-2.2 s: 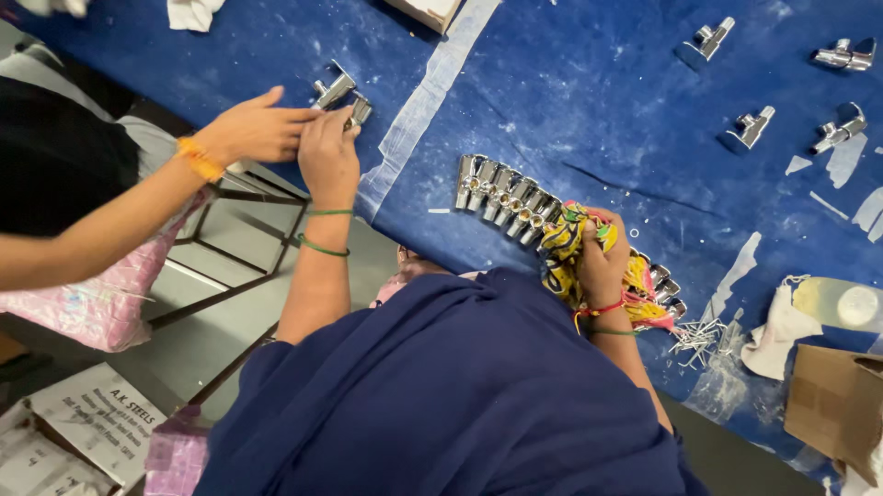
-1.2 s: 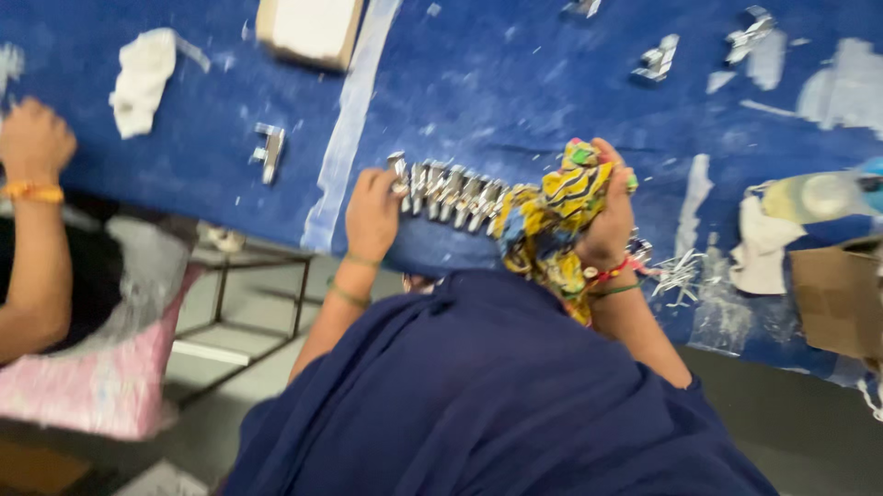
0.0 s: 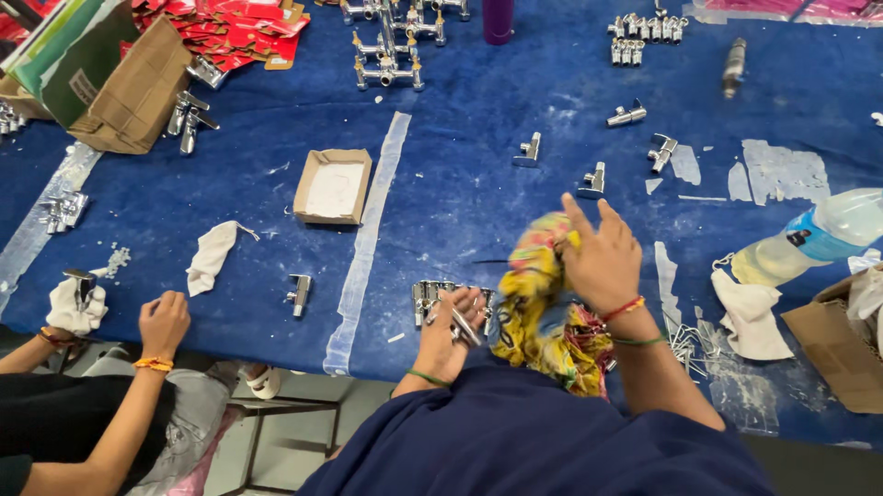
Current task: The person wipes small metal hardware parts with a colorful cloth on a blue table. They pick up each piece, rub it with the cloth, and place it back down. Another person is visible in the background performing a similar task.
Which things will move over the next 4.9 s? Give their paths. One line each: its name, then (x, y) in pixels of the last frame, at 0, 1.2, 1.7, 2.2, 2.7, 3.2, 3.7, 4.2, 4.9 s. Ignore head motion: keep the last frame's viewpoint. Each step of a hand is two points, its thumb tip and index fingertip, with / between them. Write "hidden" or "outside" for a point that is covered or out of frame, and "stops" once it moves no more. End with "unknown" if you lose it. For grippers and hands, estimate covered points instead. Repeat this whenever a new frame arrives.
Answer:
yellow patterned cloth: (541, 303) (535, 328) (549, 317) (537, 309) (545, 329) (518, 296) (520, 306) (518, 297) (531, 304)
chrome angle valve: (462, 324) (471, 319) (471, 304) (455, 296) (472, 307) (499, 307) hidden hidden (452, 283)
left hand: (439, 296)/(464, 292) (439, 287)/(494, 286) (457, 288)/(468, 270) (431, 280)/(463, 261) (443, 281)/(489, 302) (500, 326)/(501, 296) (505, 353)/(503, 321) (503, 358)/(500, 344) (437, 290)/(481, 279)
right hand: (560, 236)/(565, 201) (479, 306)/(472, 329) (468, 309)/(461, 274) (465, 295)/(465, 281) (478, 322)/(474, 344) (495, 291)/(497, 276) (457, 344)/(450, 326) (455, 345)/(446, 329) (460, 290)/(456, 270)

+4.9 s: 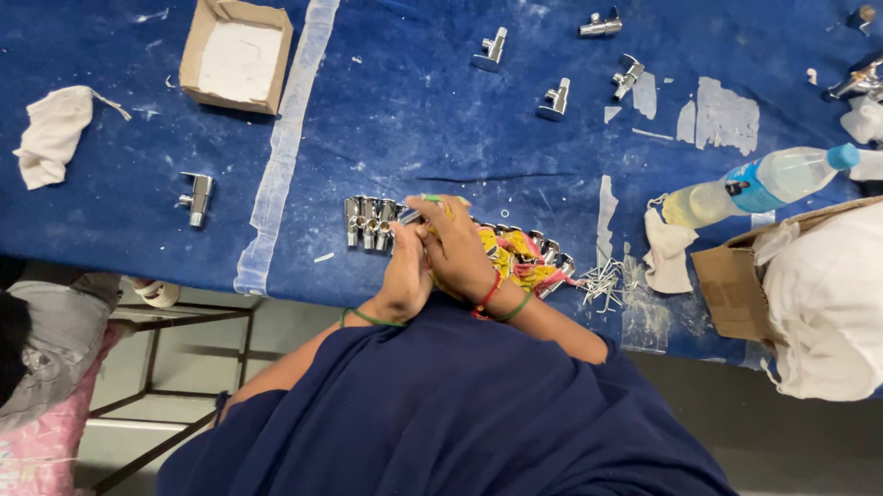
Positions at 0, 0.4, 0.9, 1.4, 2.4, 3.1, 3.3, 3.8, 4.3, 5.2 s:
yellow patterned cloth: (499, 254) (491, 257) (485, 264) (480, 266) (486, 270) (483, 267) (481, 269) (452, 261) (451, 258) (513, 263)
chrome angle valve: (410, 218) (413, 233) (406, 241) (408, 237) (415, 244) (445, 220) (439, 228) (311, 199) (228, 214) (228, 214)
chrome angle valve: (353, 220) (353, 220) (353, 220) (353, 220) (353, 220) (353, 220) (353, 220) (353, 220) (353, 220) (318, 217)
left hand: (394, 229)/(446, 218) (412, 224)/(450, 223) (383, 230)/(411, 209) (379, 230)/(413, 208) (413, 223)/(435, 221) (434, 231)/(443, 222) (423, 229)/(443, 223) (305, 202)/(312, 202) (303, 211)/(290, 197) (301, 223)/(314, 212)
right hand: (421, 229)/(417, 204) (440, 221)/(434, 226) (403, 254)/(394, 230) (409, 261)/(410, 223) (431, 260)/(420, 250) (455, 229)/(443, 255) (458, 227)/(444, 267) (453, 251)/(447, 275) (469, 260)/(447, 224) (568, 214)/(551, 183)

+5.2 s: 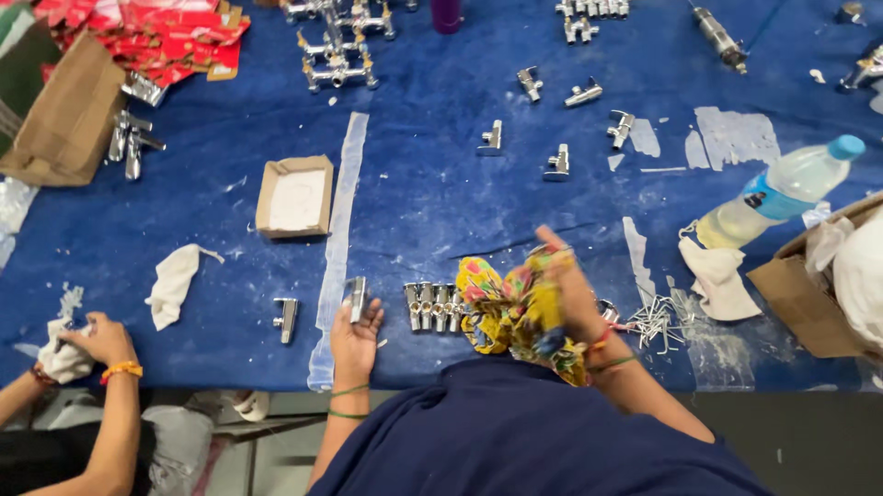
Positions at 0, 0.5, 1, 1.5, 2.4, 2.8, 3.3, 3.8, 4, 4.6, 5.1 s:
yellow patterned cloth: (521, 309) (508, 305) (505, 297) (494, 302) (493, 301) (489, 308) (482, 285) (488, 297) (509, 300) (493, 307) (481, 280)
chrome angle valve: (356, 299) (351, 307) (353, 310) (343, 319) (353, 307) (341, 309) (415, 284) (418, 301) (419, 306) (413, 325) (423, 312)
left hand: (343, 306)/(354, 295) (353, 298)/(347, 289) (353, 305)/(342, 292) (314, 309)/(344, 305) (338, 306)/(344, 294) (320, 296)/(331, 281) (413, 277)/(419, 249) (388, 310)/(421, 287) (396, 301)/(423, 279) (372, 312)/(422, 285) (388, 293)/(420, 264)
right hand: (558, 254)/(541, 231) (504, 304)/(499, 281) (499, 300)/(496, 278) (488, 294)/(494, 282) (488, 291)/(492, 273) (492, 251)/(483, 241) (422, 292)/(422, 283) (424, 326)/(407, 290) (425, 312)/(415, 298) (422, 312)/(419, 328) (413, 302)/(406, 265)

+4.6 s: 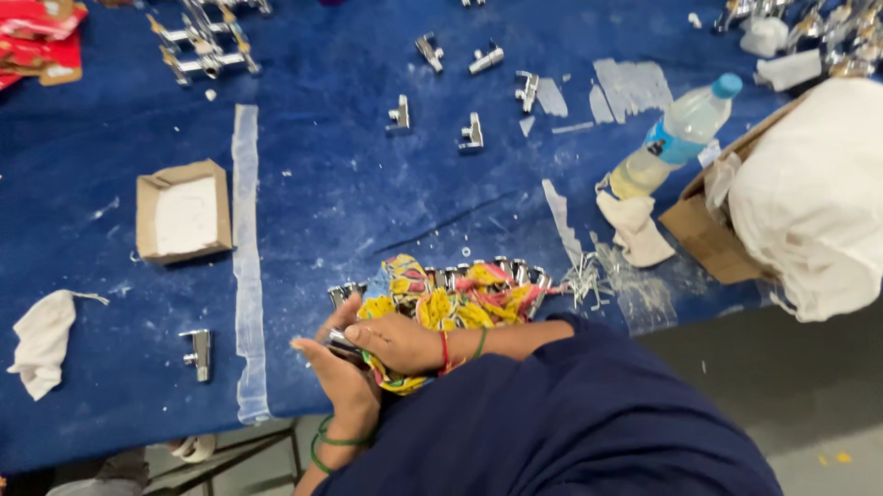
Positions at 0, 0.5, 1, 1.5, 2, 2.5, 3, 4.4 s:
yellow patterned cloth: (428, 310) (413, 291) (411, 297) (373, 312) (393, 306) (405, 308) (410, 308) (425, 310)
chrome angle valve: (345, 347) (354, 331) (341, 336) (332, 341) (322, 347) (335, 337) (343, 331) (353, 324)
left hand: (295, 345)/(347, 300) (310, 320)/(341, 277) (294, 333)/(345, 297) (297, 344)/(341, 305) (310, 325)/(329, 293) (304, 326)/(338, 294) (310, 318)/(350, 292) (350, 304)/(371, 281)
right hand: (354, 332)/(353, 347) (342, 329)/(326, 290) (345, 325)/(325, 305) (327, 379)/(308, 360) (329, 315)/(327, 316) (343, 337)/(343, 315) (351, 332)/(352, 339) (368, 308)/(362, 294)

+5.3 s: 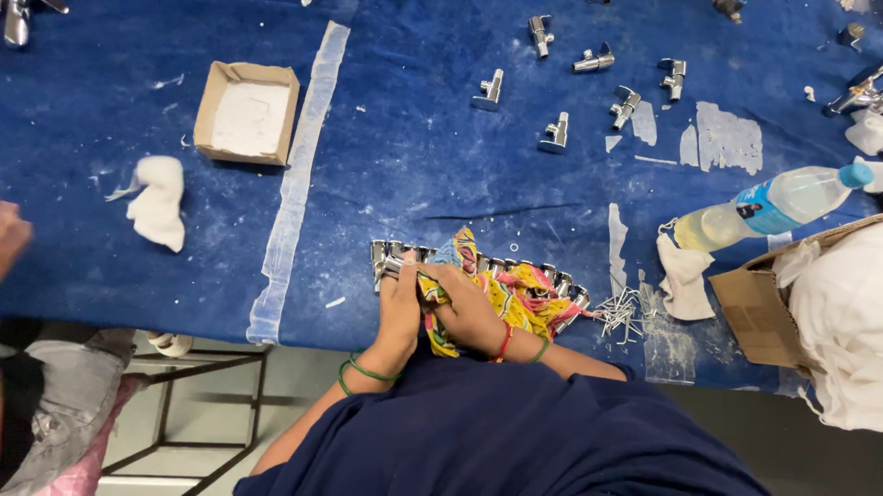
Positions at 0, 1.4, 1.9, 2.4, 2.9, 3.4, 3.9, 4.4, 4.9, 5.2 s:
yellow patterned cloth: (483, 292) (447, 293) (504, 251) (466, 270) (452, 264) (499, 213) (456, 248) (455, 250) (460, 249) (467, 258)
chrome angle valve: (400, 269) (459, 279) (440, 262) (443, 281) (434, 269) (425, 257) (439, 258) (428, 246) (427, 247) (421, 240)
left hand: (407, 259)/(426, 264) (477, 325)/(477, 310) (475, 284)/(451, 269) (462, 292)/(442, 266) (474, 303)/(465, 307) (444, 277)/(436, 289) (450, 284)/(453, 315) (446, 276)/(436, 293) (429, 264)/(417, 252) (418, 259)/(423, 242)
right hand: (435, 299)/(420, 265) (428, 306)/(417, 282) (509, 215)/(502, 211) (459, 261)/(453, 245) (460, 250)/(468, 274) (541, 163)/(478, 164) (456, 255)/(424, 229) (443, 241)/(429, 234) (447, 232)/(438, 251) (426, 267)/(425, 252)

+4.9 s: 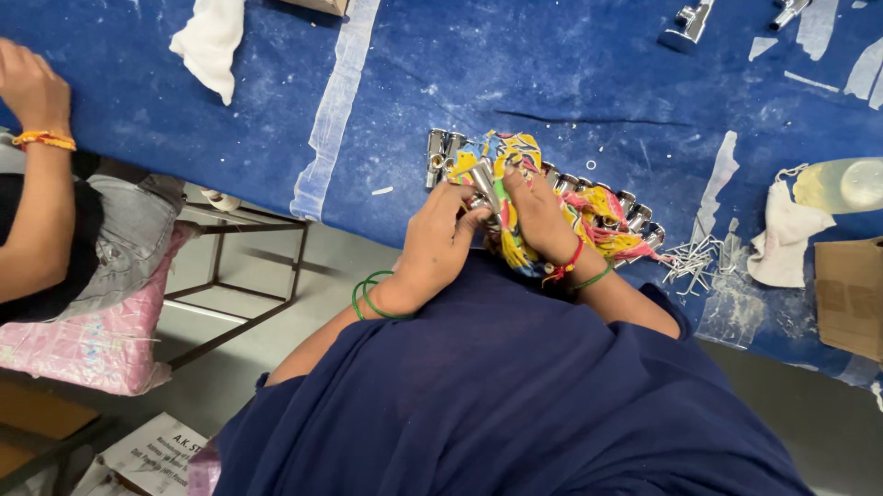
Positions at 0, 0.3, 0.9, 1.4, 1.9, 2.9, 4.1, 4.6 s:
yellow patterned cloth: (521, 193) (528, 207) (533, 197) (552, 193) (577, 195) (511, 209) (536, 242) (517, 260)
chrome angle valve: (484, 190) (479, 180) (433, 171) (279, 64) (312, 30) (312, 30) hidden hidden
chrome angle valve: (436, 157) (436, 157) (436, 157) (436, 157) (424, 165) (482, 192) (493, 221) (485, 238)
left hand: (484, 210)/(473, 194) (472, 198)/(480, 179) (437, 184)/(426, 183) (292, 81)/(276, 64) (427, 183)/(428, 154) (491, 185)/(507, 211) (458, 196)/(529, 204) (485, 221)/(484, 221)
right hand: (510, 171)/(496, 190) (480, 210)/(481, 191) (579, 156)/(577, 158) (605, 160)/(595, 157) (626, 166)/(610, 143) (503, 180)/(487, 179) (505, 221)/(503, 208) (500, 245)/(505, 229)

